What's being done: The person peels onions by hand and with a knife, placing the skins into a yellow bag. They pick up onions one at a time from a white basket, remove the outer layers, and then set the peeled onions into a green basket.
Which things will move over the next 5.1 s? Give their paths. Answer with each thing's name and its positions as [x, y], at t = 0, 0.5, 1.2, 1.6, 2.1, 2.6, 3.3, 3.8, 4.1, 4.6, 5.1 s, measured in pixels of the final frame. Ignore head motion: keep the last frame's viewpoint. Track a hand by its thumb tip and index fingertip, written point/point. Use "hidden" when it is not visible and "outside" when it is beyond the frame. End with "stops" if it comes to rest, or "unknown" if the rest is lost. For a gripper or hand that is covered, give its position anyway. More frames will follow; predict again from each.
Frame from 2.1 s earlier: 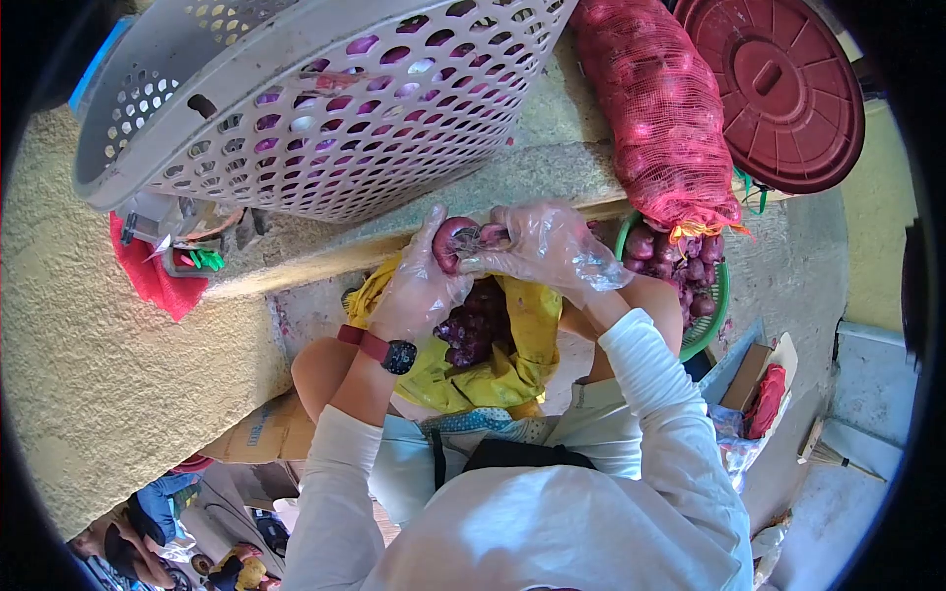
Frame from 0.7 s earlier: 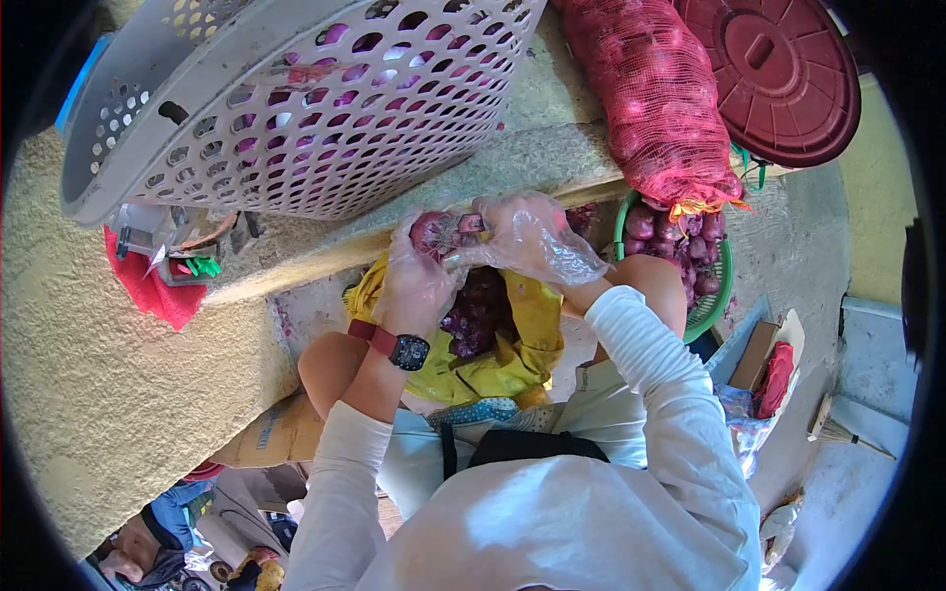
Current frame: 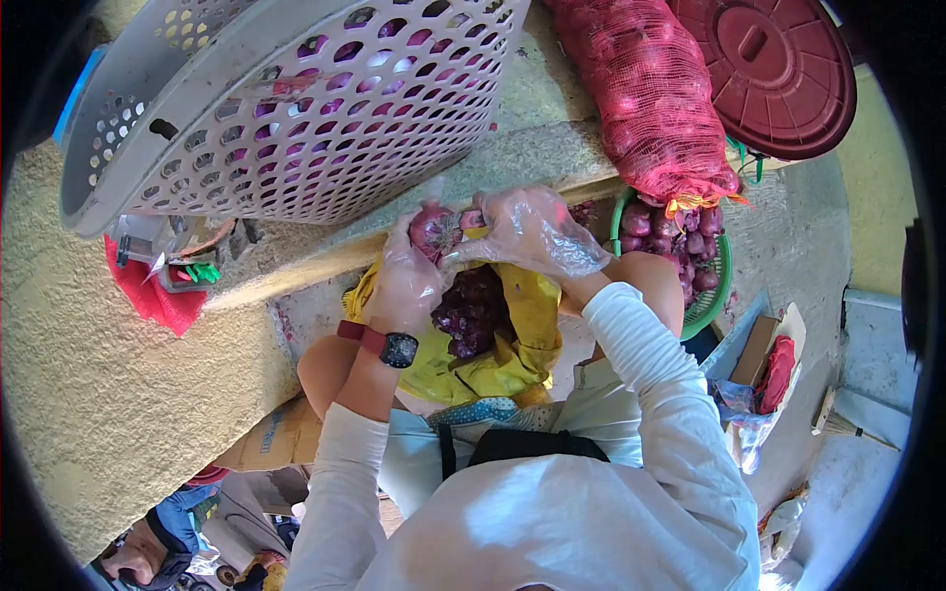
small knife: [473, 230] [469, 228] [470, 227] [457, 230] [468, 222] [453, 235] [454, 233] [465, 228] [451, 238] [462, 225] [448, 230]
left hand: [406, 208]/[431, 207] [411, 202]/[436, 204] [415, 197]/[444, 201] [403, 210]/[425, 204] [415, 200]/[440, 200] [395, 216]/[420, 213] [402, 216]/[421, 213] [413, 200]/[438, 198] [421, 227]/[429, 222] [408, 197]/[435, 193] [388, 209]/[410, 197]
right hand: [452, 263]/[490, 219] [451, 260]/[491, 219] [453, 252]/[491, 219] [435, 254]/[471, 227] [449, 251]/[493, 223] [429, 258]/[473, 243] [431, 252]/[477, 244] [444, 262]/[483, 220] [427, 259]/[462, 245] [440, 246]/[473, 224] [425, 232]/[459, 248]

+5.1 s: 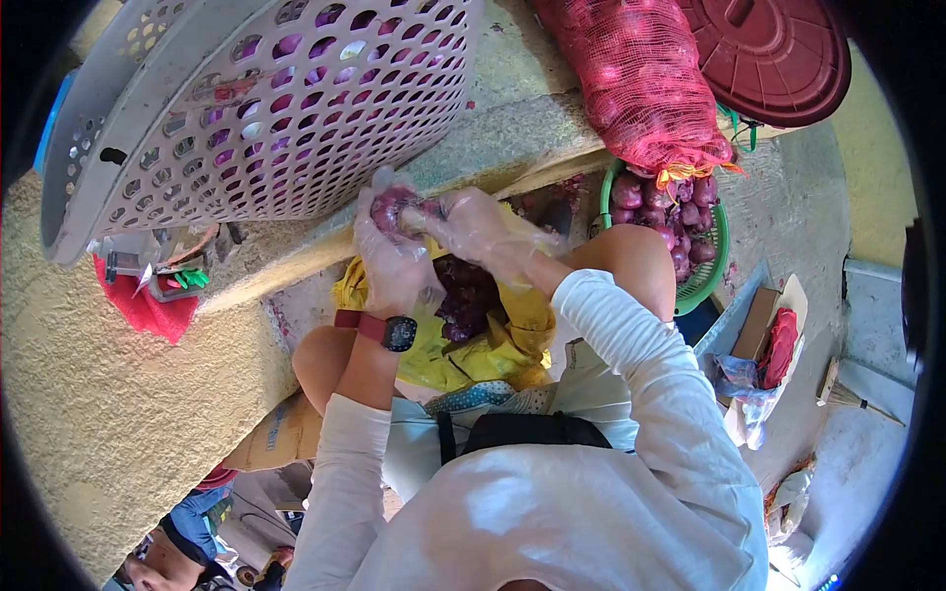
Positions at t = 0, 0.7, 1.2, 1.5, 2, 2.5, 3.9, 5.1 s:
red onion: [395, 213] [394, 211] [404, 210] [394, 210] [407, 214] [405, 213] [405, 215] [423, 214]
small knife: [427, 214] [428, 215] [439, 211] [427, 211] [442, 216] [438, 214] [449, 198] [459, 194]
left hand: [364, 198]/[386, 184] [363, 191]/[384, 171] [381, 185]/[407, 170] [362, 196]/[381, 176] [386, 186]/[405, 183] [385, 196]/[393, 183] [384, 184]/[410, 187] [390, 174]/[427, 184]
right hand: [402, 219]/[441, 232] [399, 229]/[431, 227] [414, 236]/[449, 204] [402, 220]/[437, 234] [416, 245]/[455, 202] [413, 239]/[449, 212] [439, 213]/[474, 192] [444, 236]/[475, 201]

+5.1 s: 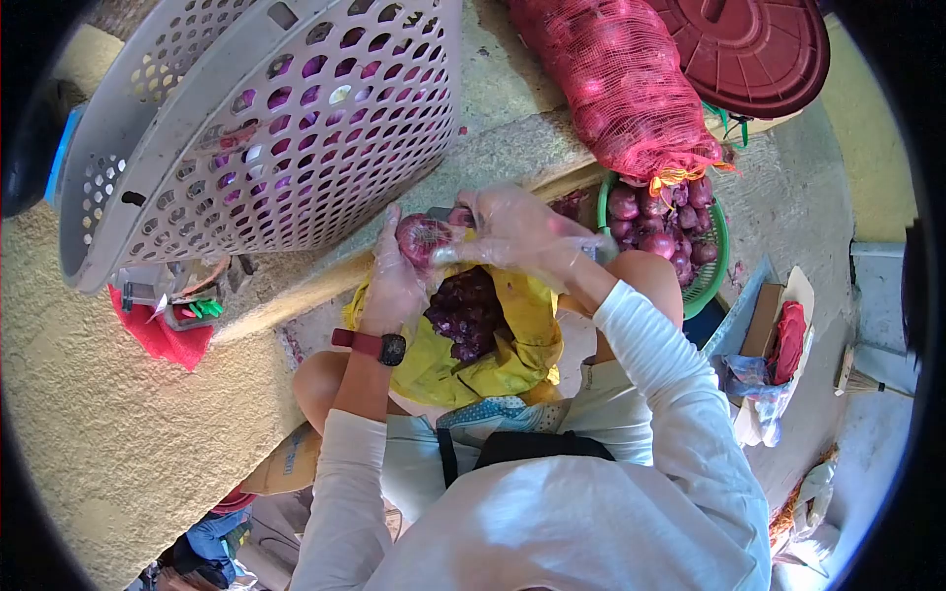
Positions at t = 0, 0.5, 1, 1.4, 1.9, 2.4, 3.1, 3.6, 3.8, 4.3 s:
small knife: [454, 219] [453, 227] [457, 243] [459, 244] [461, 237] [458, 247] [453, 238] [453, 242] [462, 235] [450, 244]
left hand: [389, 204]/[425, 210] [400, 204]/[439, 214] [416, 216]/[440, 223] [419, 217]/[441, 221] [420, 212]/[441, 217] [412, 225]/[428, 225] [409, 214]/[429, 216] [399, 218]/[416, 212] [406, 202]/[432, 206] [392, 216]/[409, 212]
right hand: [442, 260]/[470, 224] [439, 270]/[470, 228] [450, 288]/[469, 236] [452, 286]/[472, 231] [455, 286]/[474, 224] [444, 288]/[462, 240] [440, 279]/[469, 226] [431, 275]/[462, 239] [441, 268]/[471, 227] [426, 268]/[459, 231]

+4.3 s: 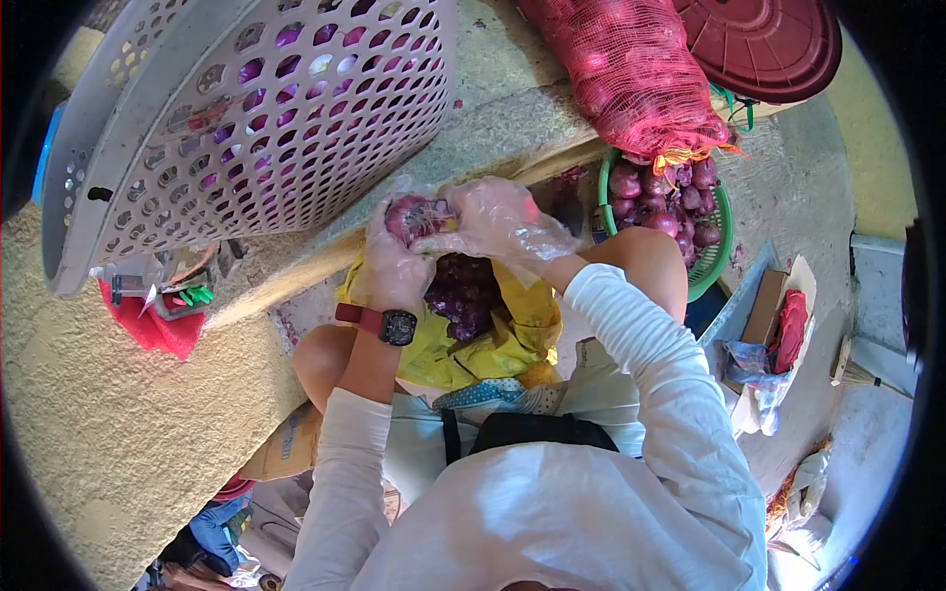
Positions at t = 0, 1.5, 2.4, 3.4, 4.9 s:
small knife: [445, 222] [448, 216] [439, 228] [425, 226] [437, 203]
left hand: [383, 193]/[401, 189] [390, 188]/[407, 188] [378, 192]/[397, 193] [346, 197]/[373, 186] [380, 177]/[416, 185]
right hand: [419, 247]/[454, 208] [424, 255]/[458, 205] [414, 256]/[448, 221] [403, 224]/[440, 252] [425, 236]/[459, 209]

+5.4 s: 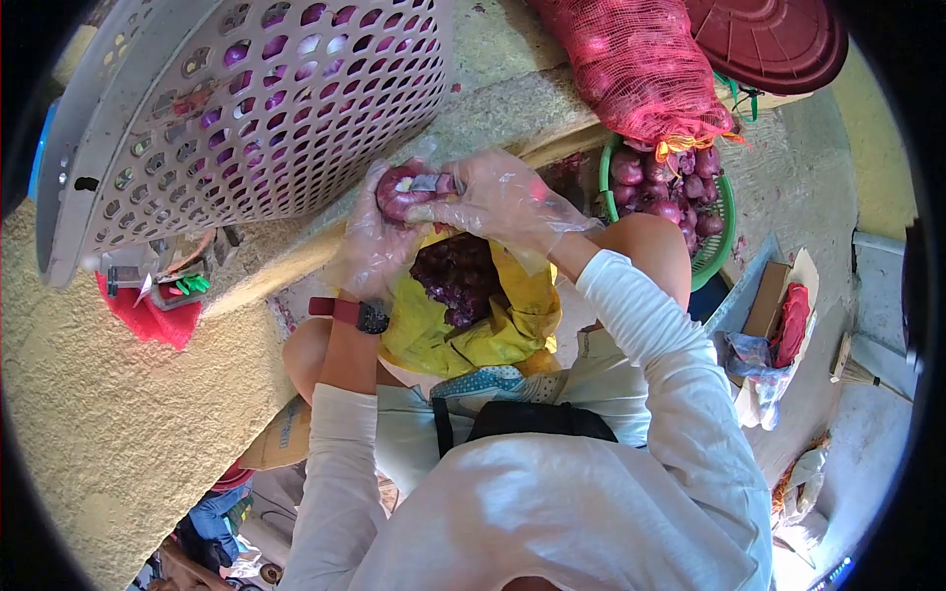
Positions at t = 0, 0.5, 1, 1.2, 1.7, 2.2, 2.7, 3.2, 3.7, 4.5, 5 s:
left hand: [380, 162]/[414, 167] [371, 159]/[404, 160] [371, 159]/[405, 155] [367, 162]/[399, 155] [364, 160]/[397, 154] [366, 160]/[400, 151] [366, 163]/[398, 157] [366, 161]/[401, 159] [370, 159]/[407, 151] [354, 164]/[381, 150] [351, 167]/[383, 157]

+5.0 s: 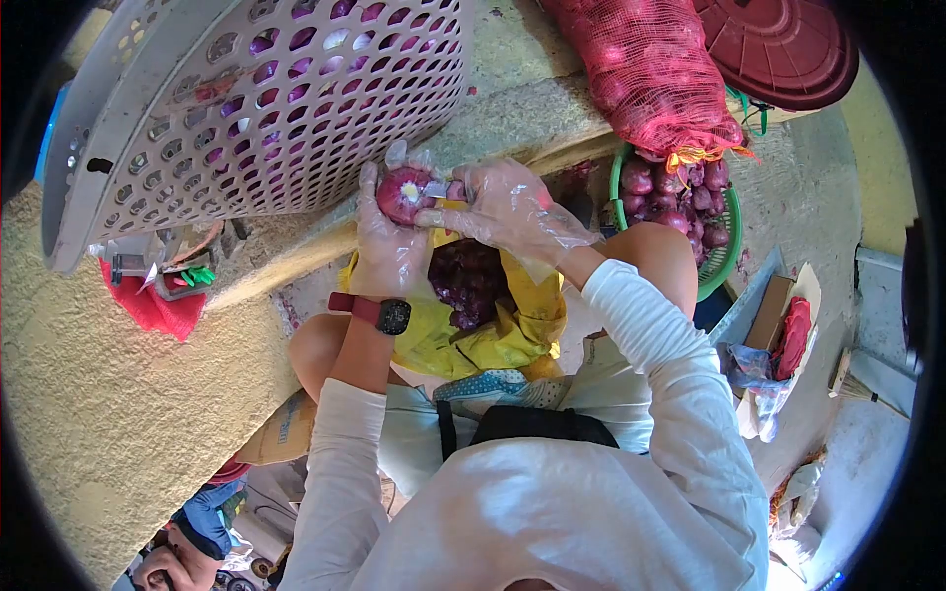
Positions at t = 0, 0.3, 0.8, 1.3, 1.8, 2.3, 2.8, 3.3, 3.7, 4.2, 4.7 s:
small knife: [445, 191] [442, 198] [445, 185] [444, 196] [447, 223] [442, 209] [444, 193] [445, 196] [444, 218] [447, 198] [444, 208]
left hand: [366, 164]/[398, 156] [364, 163]/[391, 155] [364, 162]/[391, 161] [362, 164]/[387, 160] [358, 169]/[377, 158] [365, 171]/[393, 165] [369, 166]/[395, 160] [375, 164]/[398, 165] [375, 165]/[404, 160] [376, 163]/[407, 171] [366, 158]/[405, 158]
right hand: [428, 223]/[470, 204] [424, 223]/[472, 213] [430, 216]/[468, 196] [426, 222]/[471, 205] [428, 239]/[467, 226] [429, 247]/[464, 210] [429, 225]/[465, 198] [422, 216]/[466, 213] [430, 238]/[470, 214] [439, 239]/[468, 191] [435, 229]/[465, 198]

